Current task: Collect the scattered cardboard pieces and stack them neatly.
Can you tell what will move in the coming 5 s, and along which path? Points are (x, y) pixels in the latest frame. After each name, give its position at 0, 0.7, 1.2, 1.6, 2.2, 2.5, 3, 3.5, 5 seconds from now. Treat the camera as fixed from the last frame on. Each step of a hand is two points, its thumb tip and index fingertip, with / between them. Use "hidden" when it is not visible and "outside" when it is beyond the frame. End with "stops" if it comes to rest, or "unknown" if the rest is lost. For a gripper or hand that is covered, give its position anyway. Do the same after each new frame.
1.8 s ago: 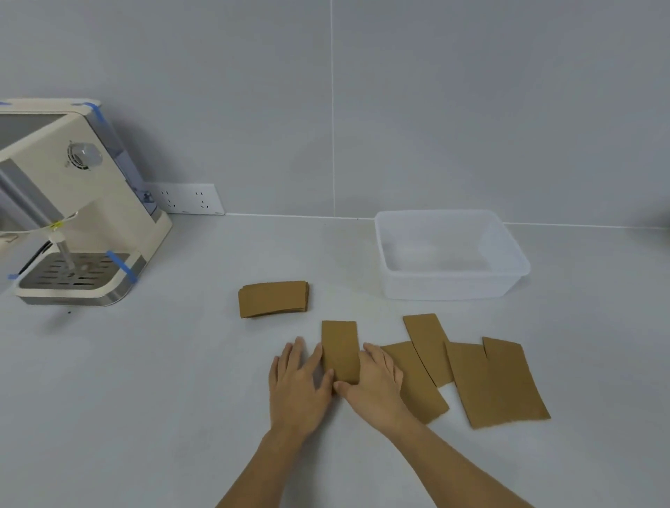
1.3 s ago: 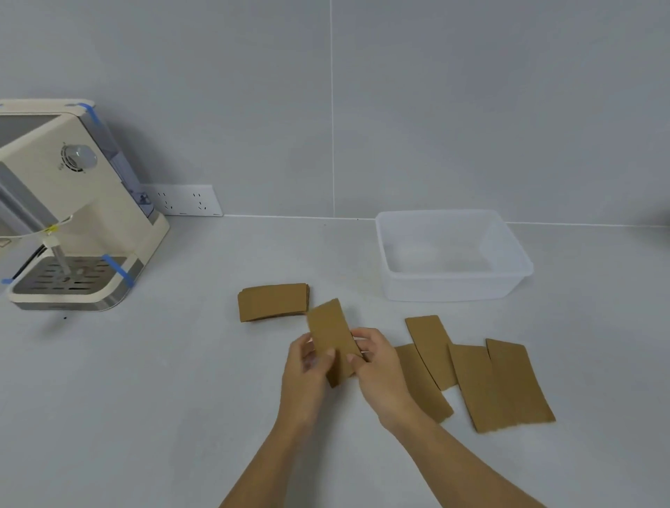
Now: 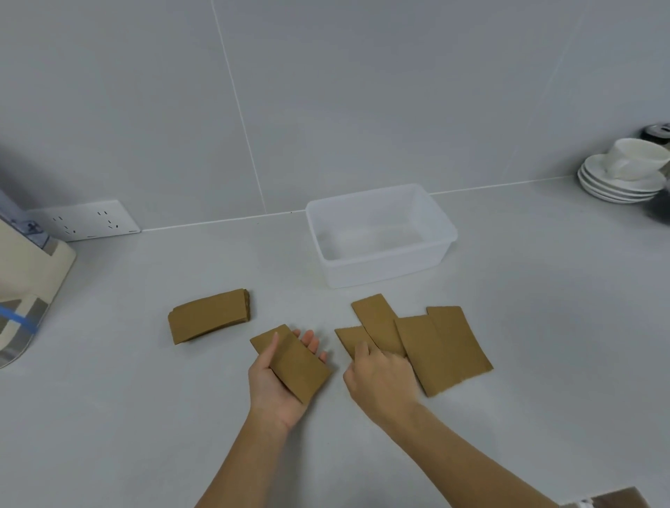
brown cardboard piece: (292, 363) (291, 327) hidden hidden hidden hidden hidden hidden hidden
brown cardboard piece: (355, 341) (305, 322) (317, 346) (364, 342) (378, 345) (376, 341) hidden hidden hidden
brown cardboard piece: (379, 323) (379, 323) (379, 323) (379, 323) (379, 323) (379, 323) (379, 323) (379, 323) (357, 330)
brown cardboard piece: (427, 354) (427, 354) (427, 354) (427, 354) (429, 339) (409, 316) (370, 332) (378, 357) hidden
left hand: (286, 331)/(304, 327) (322, 319)/(338, 317) (322, 319)/(341, 323) (351, 310)/(367, 316) (359, 311)/(374, 317) (352, 305)/(375, 312) (360, 312)/(388, 317) (371, 315)/(387, 326) (356, 309)/(387, 318)
right hand: (362, 387)/(366, 379) (322, 342)/(318, 344) (325, 353)/(328, 363) (380, 340)/(385, 344) (419, 360)/(433, 340) (396, 336)/(410, 313) (357, 352)/(367, 326) (401, 331)/(406, 321) (353, 348)/(365, 325)

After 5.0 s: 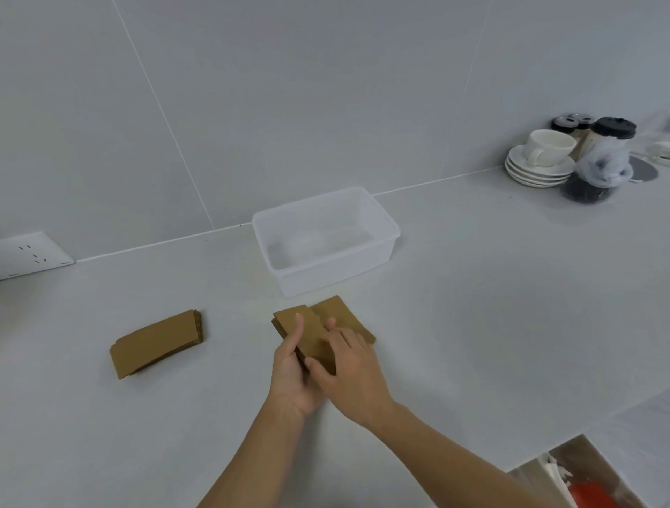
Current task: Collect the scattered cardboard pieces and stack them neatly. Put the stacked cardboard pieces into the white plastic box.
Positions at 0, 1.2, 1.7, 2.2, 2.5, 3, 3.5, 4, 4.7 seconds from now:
brown cardboard piece: (308, 335) (284, 353) (239, 330) hidden hidden hidden hidden hidden hidden
brown cardboard piece: (343, 318) (336, 323) (278, 324) (261, 349) (260, 356) (253, 375) (220, 338) (200, 348) (187, 346)
left hand: (305, 315)/(336, 320) (279, 320)/(294, 325) (251, 313)/(289, 310) (274, 321)/(284, 325) (280, 339)/(286, 333) (276, 359)/(289, 355) (196, 364)/(229, 345) (200, 373)/(185, 351) (176, 369)/(151, 333)
right hand: (306, 354)/(318, 330) (341, 339)/(354, 319) (285, 347)/(292, 319) (272, 364)/(268, 342) (278, 320)/(271, 311) (256, 336)/(247, 320) (247, 303)/(250, 281) (230, 315)/(229, 302) (220, 321)/(208, 294)

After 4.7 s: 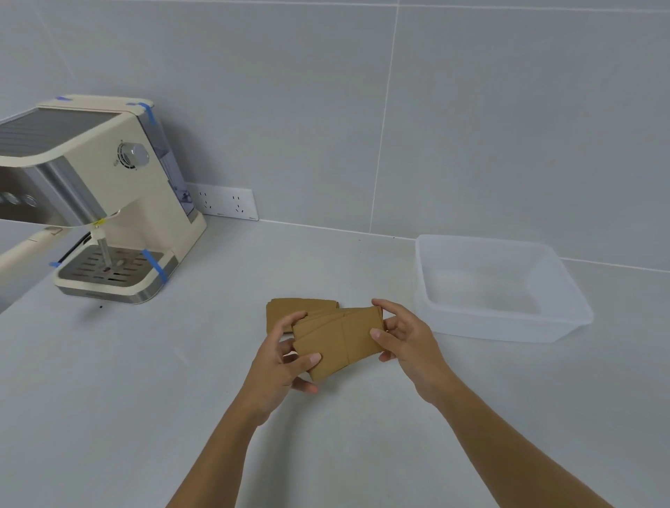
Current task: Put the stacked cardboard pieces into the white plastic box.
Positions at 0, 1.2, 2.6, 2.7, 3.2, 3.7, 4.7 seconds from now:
stack of brown cardboard pieces: (293, 309) (293, 309) (302, 312) (303, 310) (303, 309) (305, 316) (313, 321)
brown cardboard piece: (341, 341) (308, 305) (303, 319) (303, 320) hidden hidden hidden
left hand: (326, 357)/(310, 312) (279, 288)/(279, 278) (305, 317)/(295, 307) (306, 318)/(288, 303) (288, 307)/(282, 297) (281, 297)/(283, 284) (282, 303)/(292, 312)
right hand: (369, 329)/(366, 299) (331, 307)/(334, 304) (315, 318)/(319, 313) (316, 320)/(321, 309) (312, 311)/(319, 294) (326, 296)/(322, 293) (332, 297)/(326, 307)

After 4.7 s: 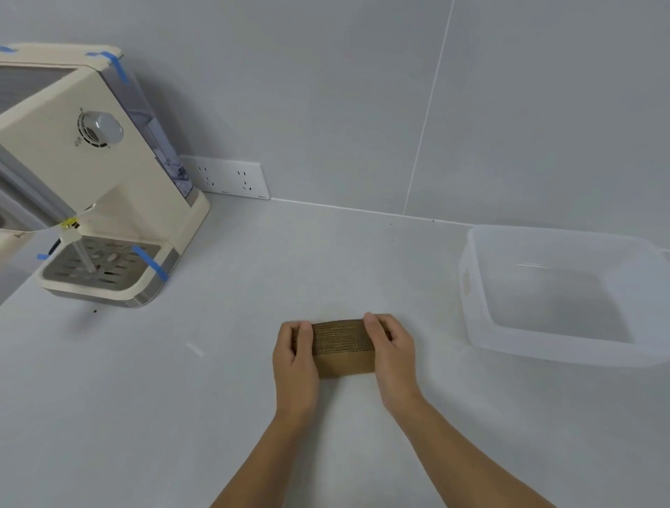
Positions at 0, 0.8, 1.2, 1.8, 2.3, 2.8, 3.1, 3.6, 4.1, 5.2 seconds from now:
stack of brown cardboard pieces: (342, 348) (339, 352) (330, 355) (340, 353) (347, 340) (456, 278) (574, 245) (641, 243) (569, 276) (544, 272)
left hand: (303, 320)/(316, 332) (303, 324)/(314, 335) (329, 382)/(310, 331) (313, 373)/(308, 341) (324, 362)/(316, 320) (418, 291)/(404, 250) (513, 250)/(502, 214) (589, 241)/(585, 225) (536, 266)/(516, 267) (521, 249)/(486, 258)
right hand: (365, 312)/(357, 327) (368, 314)/(367, 340) (367, 316)/(364, 340) (375, 370)/(373, 330) (382, 342)/(386, 317) (500, 278)/(510, 253) (621, 246)/(646, 223) outside/(668, 232) (598, 276)/(588, 278) (573, 262)/(566, 271)

